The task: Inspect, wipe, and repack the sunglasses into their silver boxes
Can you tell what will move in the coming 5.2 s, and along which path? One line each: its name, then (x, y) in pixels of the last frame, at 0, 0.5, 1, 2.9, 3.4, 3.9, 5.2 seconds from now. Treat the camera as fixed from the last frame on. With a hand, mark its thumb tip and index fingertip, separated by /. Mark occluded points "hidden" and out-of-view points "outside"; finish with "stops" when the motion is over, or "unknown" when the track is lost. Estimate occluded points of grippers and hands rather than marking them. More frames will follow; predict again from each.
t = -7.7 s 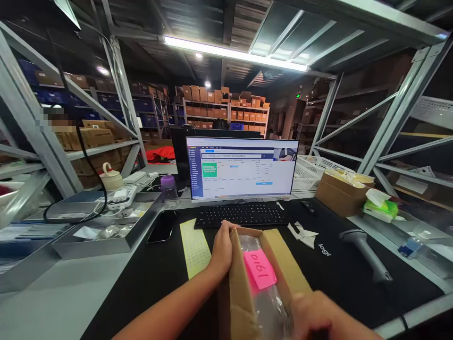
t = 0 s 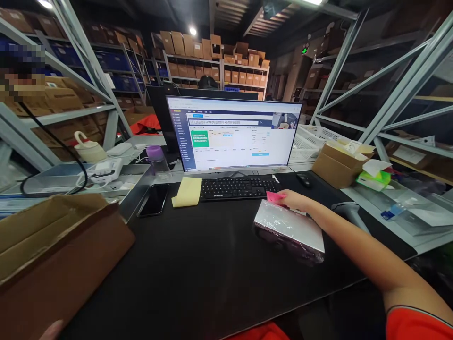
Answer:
silver box sleeve with sunglasses print: (289, 231) (284, 247) (259, 260) (213, 231) (199, 226) (185, 223) (187, 221)
clear plastic bag with pink note: (287, 227) (282, 238) (255, 245) (5, 291) (30, 250) stops
right hand: (271, 201)/(277, 205) (268, 205)/(275, 207) (229, 204)/(231, 206) (5, 320)/outside (214, 238)/(200, 179) (236, 245)/(237, 205) (269, 326)/(257, 295)

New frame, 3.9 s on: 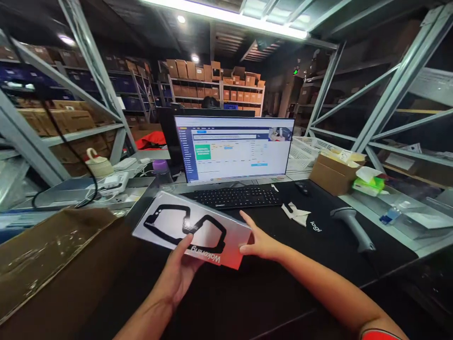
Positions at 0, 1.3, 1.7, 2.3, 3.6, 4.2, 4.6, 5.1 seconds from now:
right hand: (239, 249)/(239, 212) (274, 334)/(261, 302) (244, 297)/(244, 285) (253, 232)/(255, 229) (343, 319)/(325, 303) (308, 275)/(310, 249) (289, 292)/(282, 263) (282, 324)/(275, 301)

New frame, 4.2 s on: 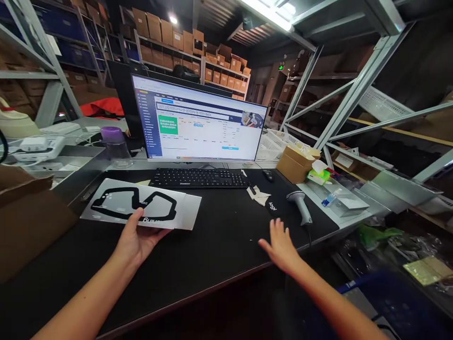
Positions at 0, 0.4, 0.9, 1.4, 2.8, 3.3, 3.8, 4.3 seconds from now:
silver box sleeve with sunglasses print: (142, 205) (141, 205) (143, 204) (140, 205) (142, 210) (152, 209) (188, 206) (200, 207)
left hand: (147, 210)/(150, 204) (147, 211)/(151, 206) (146, 211)/(151, 207) (147, 211)/(150, 205) (147, 213)/(150, 206) (145, 210)/(153, 208) (177, 242)/(173, 231) (160, 227)/(158, 195)
right hand: (256, 244)/(262, 223) (236, 256)/(235, 234) (224, 280)/(222, 264) (242, 238)/(242, 229) (224, 281)/(215, 253) (205, 253)/(194, 222) (220, 215)/(216, 182) (233, 214)/(227, 184)

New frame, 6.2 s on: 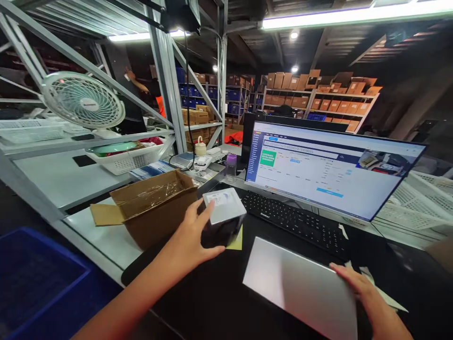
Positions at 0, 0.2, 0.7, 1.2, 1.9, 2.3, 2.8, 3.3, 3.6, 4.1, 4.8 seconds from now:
silver box sleeve with sunglasses print: (224, 215) (218, 214) (212, 208) (211, 212) stops
silver inner box tray: (301, 288) (293, 298) (281, 329) (272, 305) (296, 296) (292, 286) (277, 294) (292, 263) (294, 237) (302, 236) (319, 233)
small packet with purple-printed card: hidden hidden (311, 246) (316, 231) (321, 212) (286, 288) (262, 297) stops
black zippered glasses case: hidden hidden (305, 238) (305, 238) (305, 238) (305, 238) (292, 237) (337, 217) (347, 233) (292, 228) (288, 221)
left hand: (219, 242)/(213, 201) (215, 226)/(208, 204) (226, 222)/(201, 195) (242, 324)/(234, 329) (268, 311)/(259, 309) (270, 303)/(267, 307) (252, 313)/(245, 317) (275, 289)/(264, 277) (283, 250)/(273, 245) (289, 233)/(294, 222) (278, 214)/(274, 207)
right hand: (337, 321)/(335, 268) outside/(338, 335) outside (344, 334)/(328, 321) (324, 223)/(319, 225) (301, 299)/(314, 294) (304, 262)/(297, 225) (334, 237)/(349, 207) (345, 248)/(364, 214) (302, 269)/(285, 250) (336, 238)/(317, 218)

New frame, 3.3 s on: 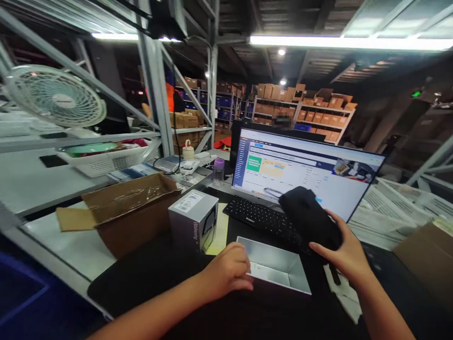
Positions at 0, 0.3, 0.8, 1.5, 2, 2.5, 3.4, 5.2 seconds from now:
silver inner box tray: (273, 267) (276, 242) (282, 240) (296, 236) stops
black zippered glasses case: (310, 219) (317, 232) (266, 230) (263, 224) (267, 219) (313, 259) (248, 269) (292, 312)
gray pouch with blue drawstring: hidden hidden hidden hidden hidden hidden (247, 258) (330, 242)
left hand: (255, 295)/(245, 283) (265, 254)/(256, 250) (268, 237)/(275, 226) (259, 218)/(257, 212) (266, 222)/(251, 205) (275, 273)/(280, 227) (256, 297)/(251, 298) (281, 307)/(295, 313)
right hand: (312, 239)/(324, 211) (319, 249)/(335, 216) (280, 272)/(264, 253) (308, 239)/(294, 221) (286, 248)/(292, 272) (339, 235)/(334, 260) (258, 284)/(263, 241) (328, 232)/(329, 220)

